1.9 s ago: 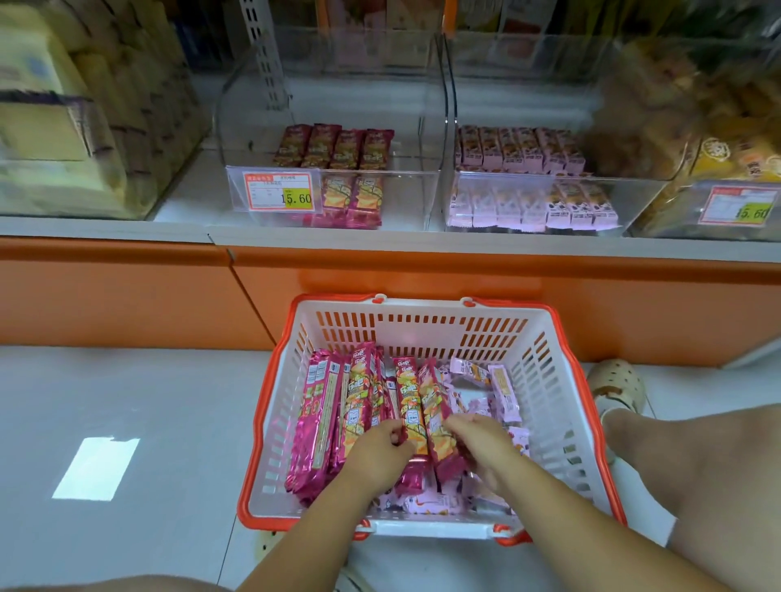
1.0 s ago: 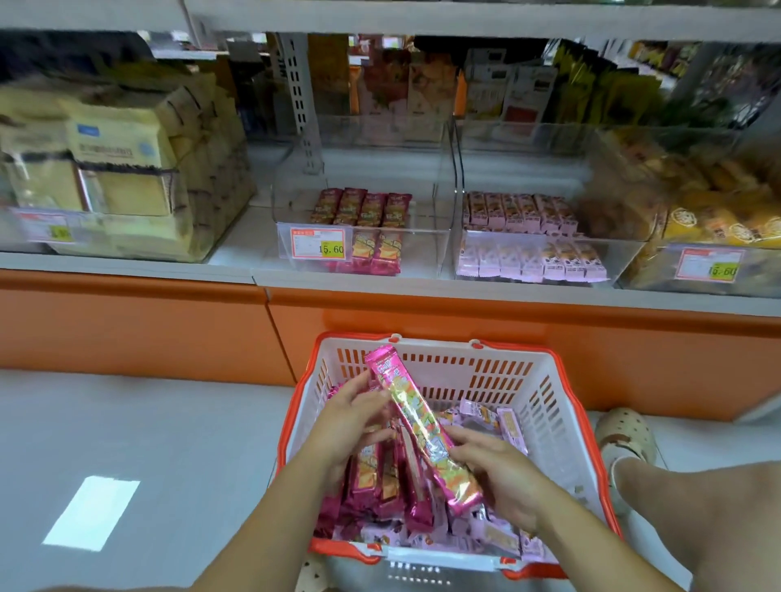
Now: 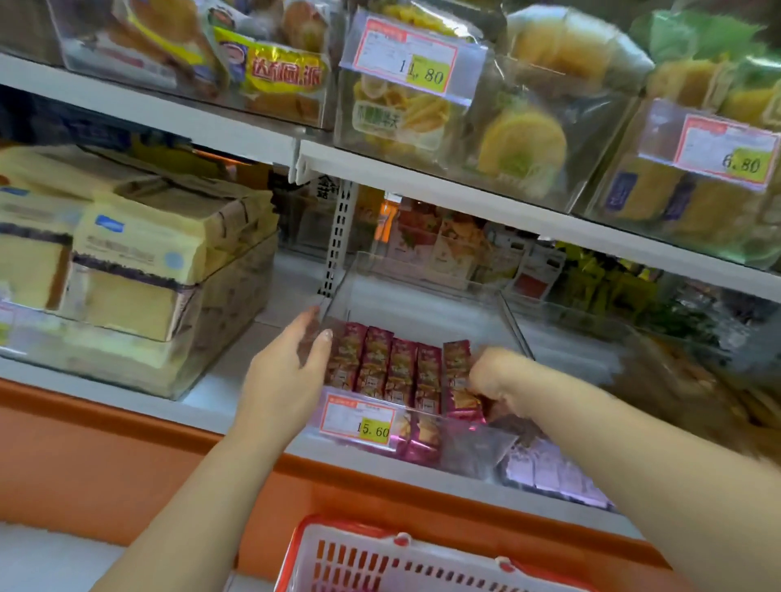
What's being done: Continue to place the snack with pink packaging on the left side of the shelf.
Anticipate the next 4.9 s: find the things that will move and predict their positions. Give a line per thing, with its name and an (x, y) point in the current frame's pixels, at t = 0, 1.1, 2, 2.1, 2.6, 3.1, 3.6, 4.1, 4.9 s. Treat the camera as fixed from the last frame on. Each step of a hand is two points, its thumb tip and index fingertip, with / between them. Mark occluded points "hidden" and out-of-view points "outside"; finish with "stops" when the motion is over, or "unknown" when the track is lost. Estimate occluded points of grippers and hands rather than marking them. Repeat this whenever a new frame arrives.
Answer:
long pink snack pack: (459, 381) (480, 429) stops
long pink snack pack: outside outside outside outside outside (382, 325) (354, 349) stops
left hand: (325, 331)/(312, 301) (358, 518)/(356, 499) outside outside outside/(473, 556) (332, 375)/(313, 327) (312, 392)/(316, 347) outside outside
right hand: (472, 389)/(462, 376) outside outside outside outside (375, 337)/(380, 340) (393, 345)/(395, 330) outside outside

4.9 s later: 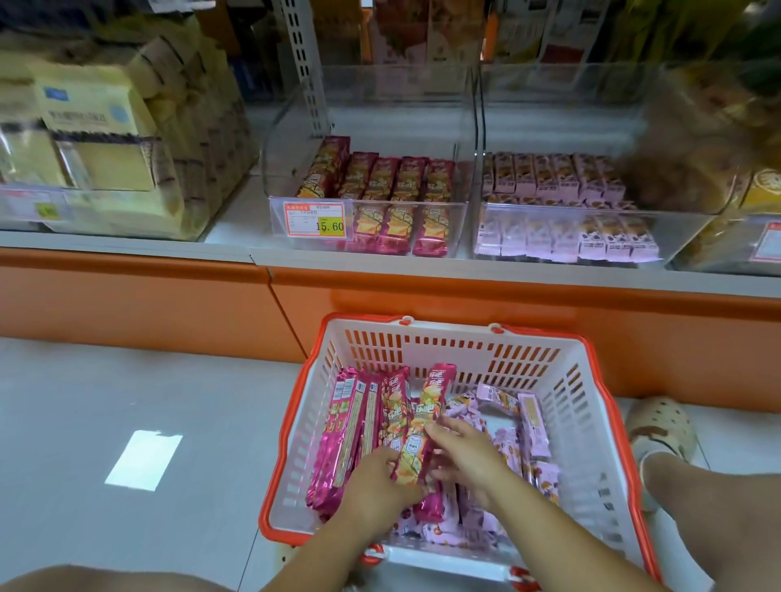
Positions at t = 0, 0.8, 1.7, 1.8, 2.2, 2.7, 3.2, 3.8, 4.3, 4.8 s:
long pink snack pack: (423, 425) (376, 257) (344, 177) stops
long pink snack pack: (394, 415) (394, 415) (394, 415) (394, 415) (394, 415) (396, 433) (384, 426) (413, 395) (373, 208) (374, 179)
left hand: (428, 488)/(406, 471) (372, 352)/(374, 292) (266, 213)/(255, 181) (259, 236)/(251, 204) (369, 403)/(377, 386) (355, 444)/(363, 432) (390, 471)/(387, 458) (407, 465)/(403, 419) (331, 250)/(344, 230) (268, 192)/(251, 166)
right hand: (424, 427)/(430, 420) (372, 270)/(378, 230) (347, 157)/(362, 152) (377, 131)/(372, 104) (424, 439)/(435, 425) (400, 473)/(410, 449) (402, 482)/(404, 457) (414, 407)/(422, 376) (381, 229)/(387, 192) (369, 193)/(381, 185)

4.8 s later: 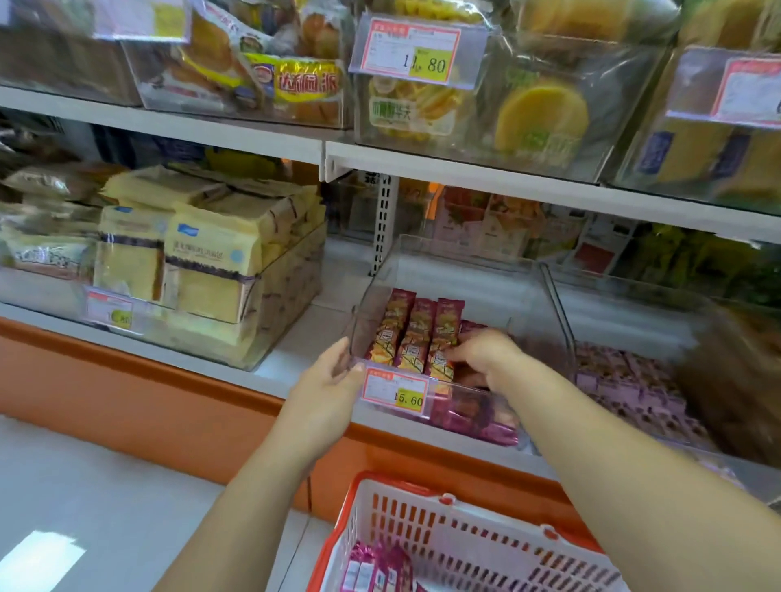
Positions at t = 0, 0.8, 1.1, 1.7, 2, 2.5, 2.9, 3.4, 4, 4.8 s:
long pink snack pack: outside outside outside outside outside outside (533, 442) (472, 355) (470, 347) (470, 347)
left hand: (364, 360)/(346, 326) outside outside outside outside outside (413, 421)/(411, 390) (371, 378)/(348, 335) (357, 543)/(369, 515) outside
right hand: (439, 360)/(448, 350) outside outside outside outside outside (540, 523)/(544, 454) (480, 383)/(484, 374) outside/(409, 576) outside/(393, 573)

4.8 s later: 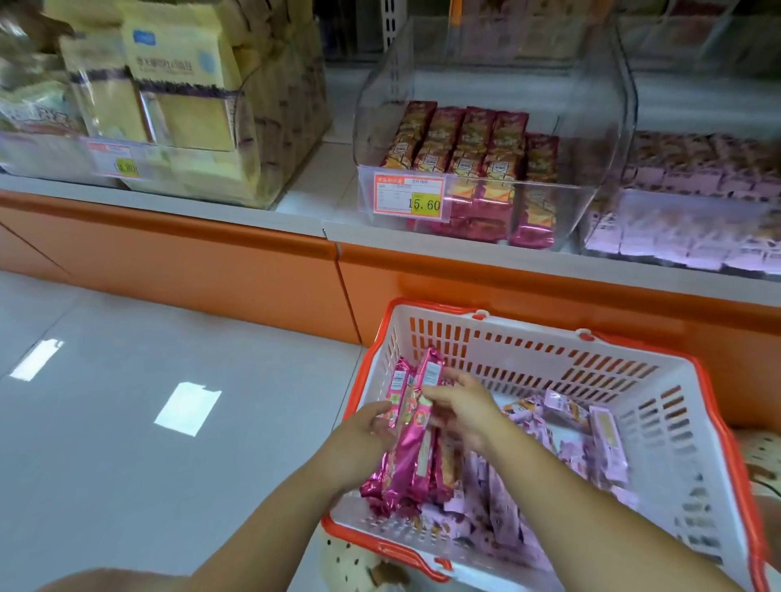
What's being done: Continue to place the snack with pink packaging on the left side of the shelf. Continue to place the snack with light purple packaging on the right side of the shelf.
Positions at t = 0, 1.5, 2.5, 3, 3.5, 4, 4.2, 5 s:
long pink snack pack: (414, 425) (542, 105) (542, 163) stops
small light purple snack pack: hidden hidden hidden hidden (536, 469) (555, 458) (566, 447) outside
left hand: (398, 429)/(396, 402) (502, 175)/(512, 126) (513, 124)/(526, 97) (503, 379)/(518, 371) (499, 483)/(505, 472) (546, 440)/(539, 443) (554, 427)/(556, 424) (620, 147)/(623, 92)
right hand: (423, 392)/(430, 375) outside (547, 50)/(531, 38) (583, 417)/(572, 403) (525, 499)/(554, 468) (544, 490)/(559, 453) (557, 491)/(570, 441) (764, 130)/(759, 113)

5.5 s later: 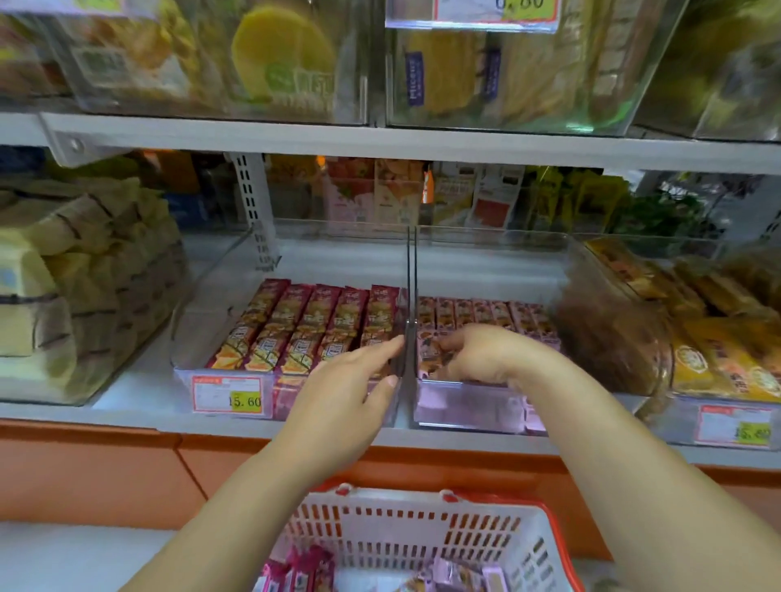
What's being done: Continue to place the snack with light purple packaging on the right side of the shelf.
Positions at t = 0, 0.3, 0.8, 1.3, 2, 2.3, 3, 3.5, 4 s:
small light purple snack pack: hidden hidden hidden outside outside outside (484, 329) (456, 364) (455, 366)
left hand: (395, 368)/(408, 320) (363, 398)/(386, 366) outside outside outside outside/(411, 580) (383, 379)/(391, 348) (354, 391)/(368, 359) outside/(384, 583)
right hand: (436, 375)/(439, 354) (482, 318)/(481, 293) outside outside outside outside (478, 336)/(491, 336) (476, 347)/(481, 332) outside/(429, 576)

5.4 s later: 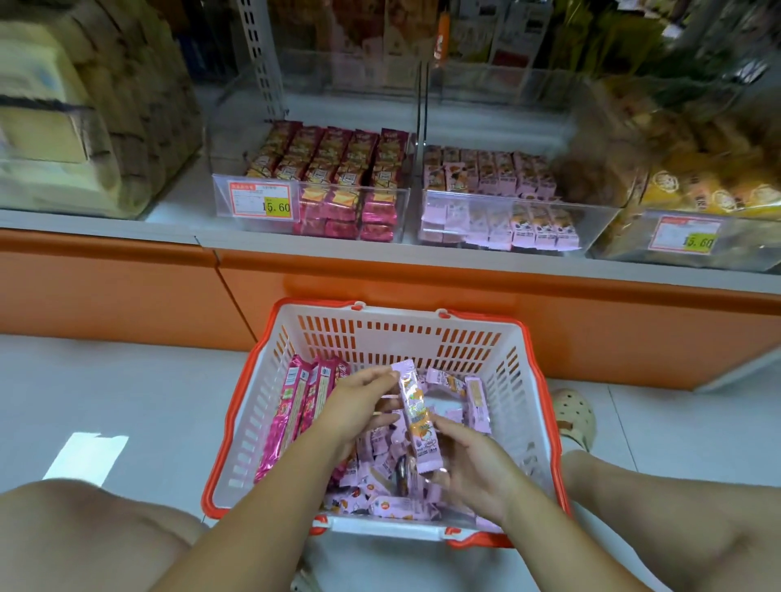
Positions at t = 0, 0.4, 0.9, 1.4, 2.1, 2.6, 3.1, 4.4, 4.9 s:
small light purple snack pack: (417, 415) (478, 258) (494, 183) (479, 200) stops
small light purple snack pack: hidden hidden hidden hidden hidden (412, 431) (407, 418) (519, 181) (500, 197)
left hand: (396, 375)/(403, 374) (427, 237)/(436, 219) (399, 184)/(406, 162) (399, 192)/(407, 164) (387, 443)/(394, 425) (376, 432)/(379, 421) (393, 386)/(395, 390) (395, 195)/(391, 167) (369, 208)/(374, 177)
right hand: (428, 421)/(409, 415) (466, 260)/(468, 247) (484, 176)/(491, 171) (459, 189)/(491, 188) (431, 447)/(429, 445) (397, 436)/(404, 444) (399, 439)/(416, 414) (506, 180)/(530, 183) (521, 145)/(534, 125)

